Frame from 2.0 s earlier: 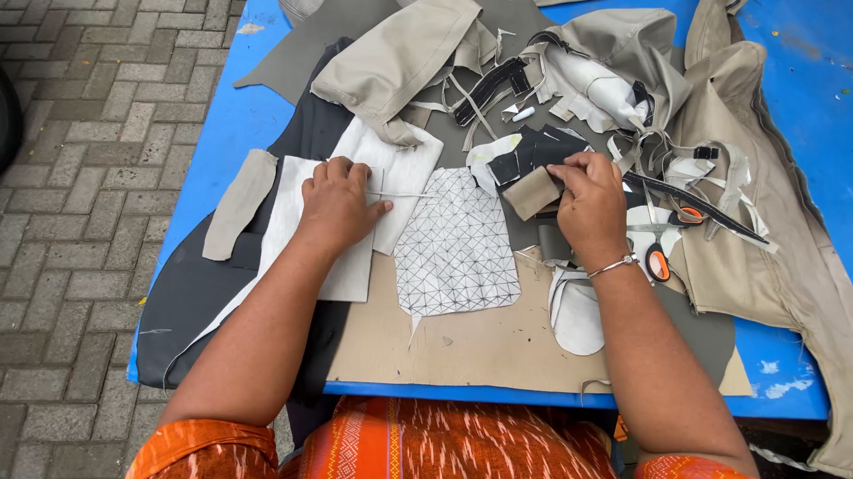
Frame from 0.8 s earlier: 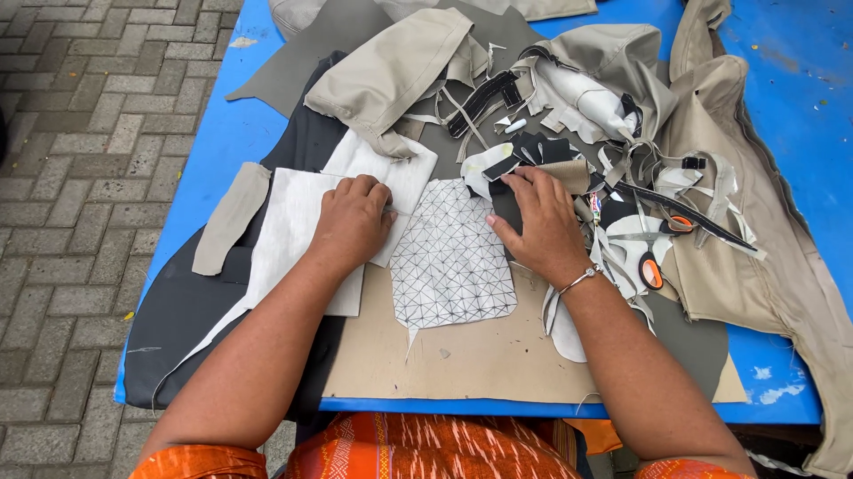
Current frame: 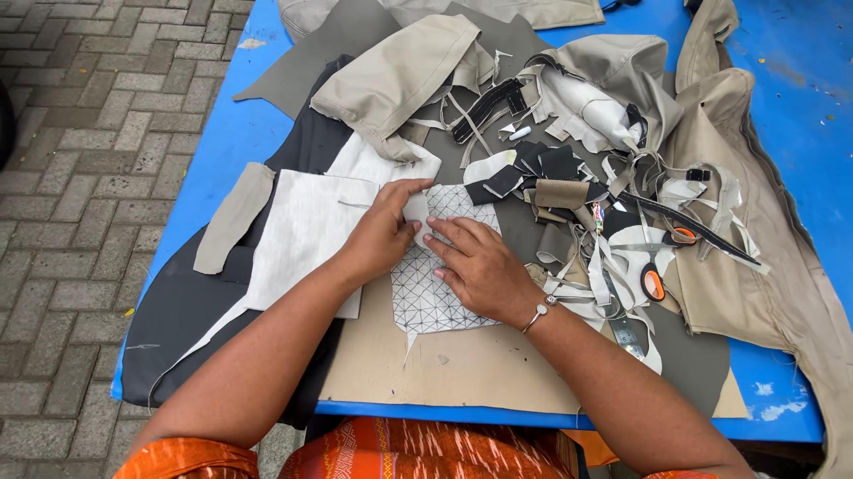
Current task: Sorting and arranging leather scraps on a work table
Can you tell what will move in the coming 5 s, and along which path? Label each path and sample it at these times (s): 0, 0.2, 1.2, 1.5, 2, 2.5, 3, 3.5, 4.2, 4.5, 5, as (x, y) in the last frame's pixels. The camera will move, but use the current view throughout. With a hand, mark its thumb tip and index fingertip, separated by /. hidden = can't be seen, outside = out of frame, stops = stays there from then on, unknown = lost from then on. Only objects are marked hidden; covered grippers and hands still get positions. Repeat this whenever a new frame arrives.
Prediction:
black leather patch with white backing: (481, 193) (479, 193) (477, 190) (452, 206) (456, 214) (457, 224) (439, 221) (429, 215) (432, 220) hidden hidden
black leather patch with white backing: hidden hidden hidden (478, 187) (478, 187) (478, 187) (478, 187) (478, 187) (455, 220) (457, 220) (467, 221)
left hand: (415, 224)/(429, 179) (409, 232)/(436, 183) (439, 237)/(437, 210) (449, 223)/(438, 194) (450, 223)/(446, 209) (447, 227)/(449, 223) (413, 193)/(417, 191) (430, 220)/(429, 212) (443, 219)/(438, 192) (438, 210)/(443, 209) (443, 228)/(435, 199)
right hand: (434, 265)/(425, 241) (474, 223)/(469, 201) (484, 201)/(478, 195) (458, 216)/(451, 209) (458, 222)/(460, 204) (467, 221)/(465, 216) (477, 215)/(466, 210) (445, 247)/(431, 225) (472, 223)/(466, 213) (447, 242)/(456, 208) (496, 199)/(486, 202)

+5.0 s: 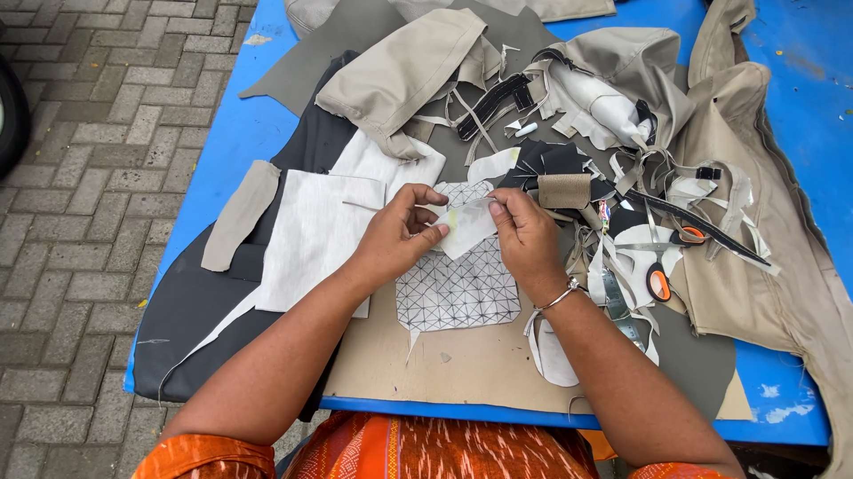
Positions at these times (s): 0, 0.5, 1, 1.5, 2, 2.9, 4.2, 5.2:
black leather patch with white backing: (468, 226) (433, 223) (436, 222) (440, 205) stops
tan leather patch: (564, 190) (564, 190) (564, 190) (551, 195) (460, 216) stops
left hand: (446, 229)/(438, 200) (419, 234)/(425, 219) (419, 228)/(430, 219) (426, 223)/(431, 215) (451, 226)/(451, 223) (459, 239)/(452, 215) stops
right hand: (499, 200)/(489, 203) (472, 213)/(467, 196) (445, 250)/(443, 243) (572, 193)/(564, 176) (464, 231)/(469, 208) (469, 229)/(467, 227) (467, 230)/(465, 231) (458, 245)/(462, 235)

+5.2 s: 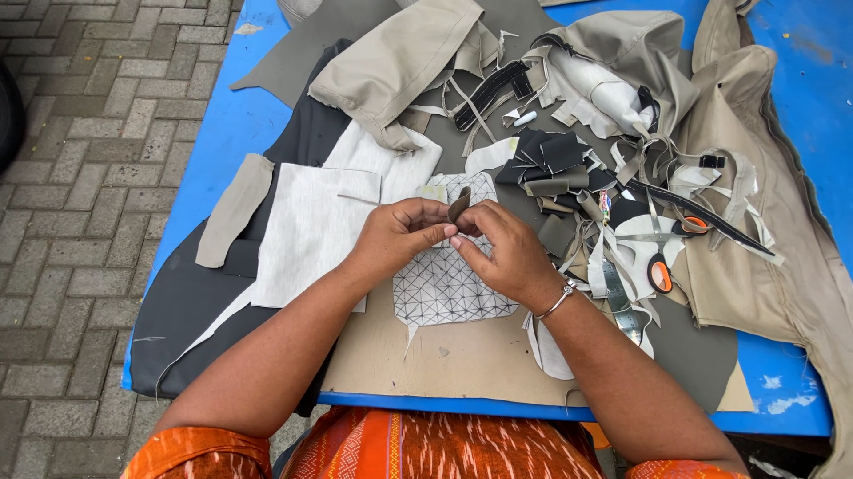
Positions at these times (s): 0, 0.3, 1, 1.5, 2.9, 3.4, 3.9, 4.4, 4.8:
tan leather patch: (458, 206) (462, 209) (459, 225) (461, 251) (439, 216) (429, 187) stops
black leather patch with white backing: hidden hidden hidden hidden hidden (553, 157) (463, 203) (465, 210) (457, 219)
left hand: (452, 232)/(452, 211) (452, 233)/(454, 212) (442, 233)/(444, 224) (432, 223)/(432, 204) (436, 228)/(444, 197) (444, 223)/(440, 211) (451, 222)/(451, 207) (457, 223)/(458, 223) (449, 240)/(438, 243)
right hand: (455, 237)/(459, 226) (462, 232)/(460, 226) (473, 229)/(472, 234) (493, 226)/(498, 231) (478, 219)/(475, 204) (548, 173)/(563, 138) (461, 226)/(469, 189) (464, 235)/(464, 207) (481, 216)/(472, 212)

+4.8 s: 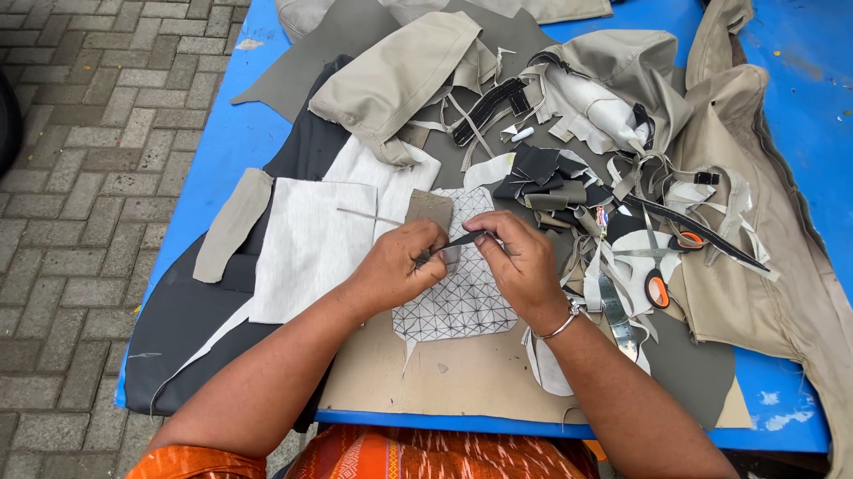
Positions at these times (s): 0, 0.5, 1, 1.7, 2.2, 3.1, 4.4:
black leather patch with white backing: (457, 242) (444, 224) (429, 224) (425, 216) (425, 216) hidden hidden
black leather patch with white backing: hidden hidden hidden (521, 170) (447, 221) (424, 228) (425, 248)
left hand: (448, 255)/(437, 258) (426, 236)/(434, 220) (422, 237)/(428, 214) (430, 229)/(428, 203) (443, 229)/(436, 230) (425, 200)/(416, 178) (421, 208)/(433, 198)
right hand: (480, 231)/(471, 228) (484, 216)/(485, 199) (443, 259)/(437, 242) (531, 180)/(533, 156) (453, 231)/(450, 216) (435, 249)/(426, 239) (449, 223)/(454, 202)

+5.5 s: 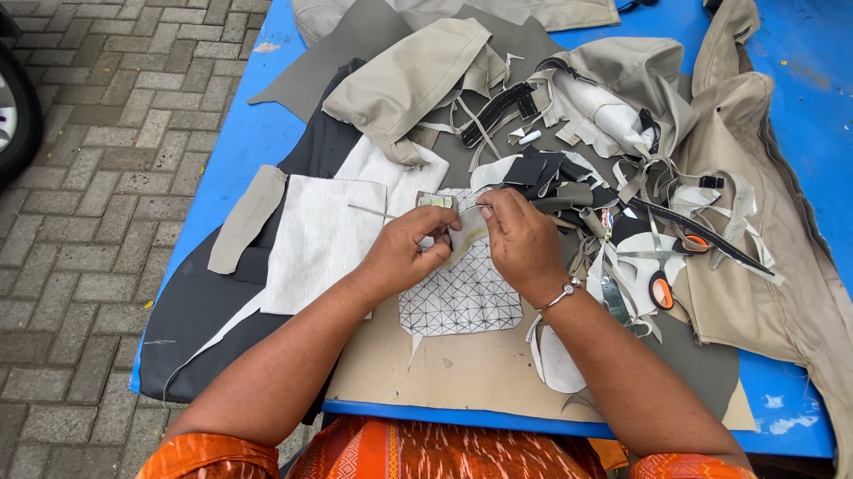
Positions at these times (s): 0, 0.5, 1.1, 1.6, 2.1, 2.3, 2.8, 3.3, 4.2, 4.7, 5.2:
black leather patch with white backing: (467, 233) (453, 217) (437, 242) (437, 242) (437, 242) (437, 242) hidden hidden hidden hidden hidden
black leather patch with white backing: hidden hidden (527, 173) (459, 208) (460, 216) (460, 222) (469, 220) (463, 213) (461, 226) (439, 221) (440, 237)
left hand: (449, 238)/(458, 228) (426, 230)/(432, 216) (433, 236)/(435, 226) (438, 211)/(448, 203) (447, 219)/(453, 204) (451, 220)/(457, 207) (450, 220)/(456, 215) (452, 229)/(449, 216) (442, 232)/(444, 215) (438, 241)/(438, 231) (452, 229)/(453, 215)
right hand: (487, 205)/(481, 203) (454, 227)/(451, 215) (529, 192)/(534, 164) (463, 226)/(459, 213) (467, 218)/(468, 191) (468, 218)/(468, 199) (469, 222)/(473, 206) (469, 220)/(465, 219) (482, 206)/(477, 206) (525, 192)/(520, 171) (519, 177)/(517, 172)

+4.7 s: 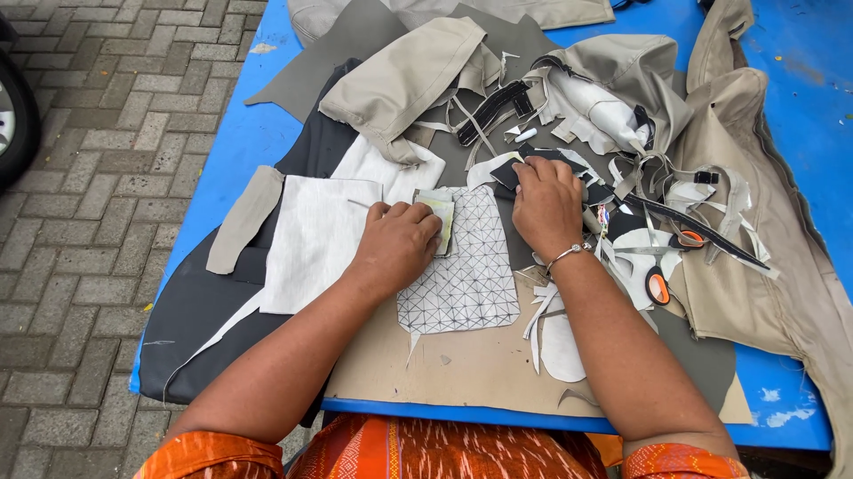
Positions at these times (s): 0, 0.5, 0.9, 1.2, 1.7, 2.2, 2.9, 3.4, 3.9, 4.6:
black leather patch with white backing: (508, 174) (504, 167) (446, 202) (445, 201) (470, 205) (440, 220) (431, 237) stops
black leather patch with white backing: hidden hidden hidden hidden hidden (508, 183) (497, 186) (449, 212) stops
left hand: (435, 239)/(435, 229) (449, 226)/(449, 213) (447, 220)/(441, 216) (441, 213)/(441, 214) (460, 234)/(441, 201) (424, 219)/(433, 193) (439, 244)/(441, 212) (438, 221)/(433, 196) (440, 210)/(438, 198) (450, 225)/(441, 210)
right hand: (522, 190)/(516, 168) (515, 174)/(513, 170) (461, 214)/(456, 216) (467, 213)/(462, 216) (488, 199)/(483, 203) (455, 219)/(453, 210) (508, 192)/(502, 181) (450, 232)/(458, 201) (455, 230)/(447, 205) (457, 226)/(453, 210)

